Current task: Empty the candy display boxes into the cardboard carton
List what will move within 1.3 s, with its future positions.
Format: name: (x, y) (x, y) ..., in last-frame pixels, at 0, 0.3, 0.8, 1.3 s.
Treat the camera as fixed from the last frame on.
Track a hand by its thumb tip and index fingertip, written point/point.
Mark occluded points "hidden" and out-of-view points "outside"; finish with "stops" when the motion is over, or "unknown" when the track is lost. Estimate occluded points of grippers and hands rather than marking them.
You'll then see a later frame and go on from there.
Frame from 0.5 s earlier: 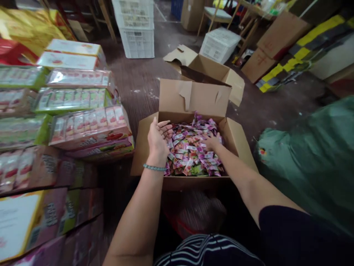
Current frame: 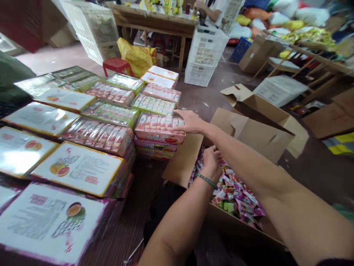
red-orange candy display box: (160, 127) (161, 129) (180, 126) (261, 143)
right hand: (175, 130)/(176, 112) (173, 143)/(171, 118) (203, 136)/(191, 115) (274, 165)/(276, 154)

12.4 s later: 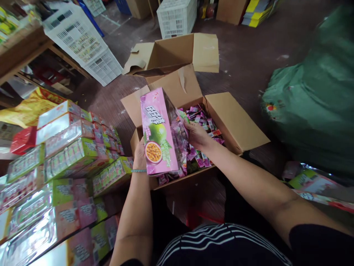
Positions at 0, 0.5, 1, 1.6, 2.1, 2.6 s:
purple passion fruit candy display box: (160, 133) (144, 141) (157, 127) (139, 119) (129, 130) (135, 128)
right hand: (179, 120)/(180, 126) (174, 141)/(174, 141) (174, 128)/(181, 128) (181, 130)/(178, 124) (174, 149)/(175, 139) (174, 147)/(177, 140)

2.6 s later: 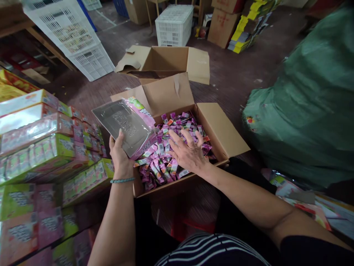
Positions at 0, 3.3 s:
green guava candy display box: (87, 183) (77, 184)
left hand: (123, 131)/(119, 130) (78, 177)/(85, 161)

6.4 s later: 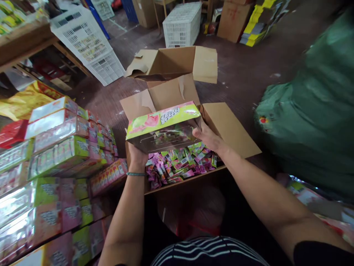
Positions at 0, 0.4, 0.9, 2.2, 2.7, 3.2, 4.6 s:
green guava candy display box: (164, 128) (179, 124) outside outside outside hidden hidden
pink and yellow grapefruit candy display box: (108, 177) (108, 177) (108, 177) (108, 177) (108, 177) (108, 177) (88, 177)
left hand: (130, 127)/(143, 119) (127, 132)/(146, 121) (128, 137)/(137, 138) unknown
right hand: (199, 121)/(191, 114) (203, 121)/(202, 112) outside (185, 169)/(189, 165) (213, 144)/(211, 143) (186, 159)/(186, 155) (175, 171)/(179, 165)

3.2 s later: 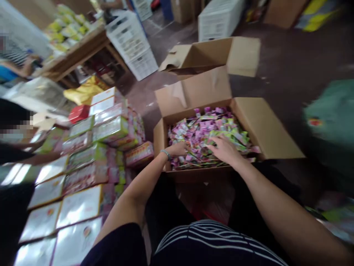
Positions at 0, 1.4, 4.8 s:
pink and yellow grapefruit candy display box: (139, 154) (128, 144) (191, 106)
left hand: (184, 155)/(190, 154) (137, 141)/(121, 132) (156, 110)/(168, 103)
right hand: (207, 145)/(206, 142) (195, 154)/(198, 151) (219, 105)/(208, 103)

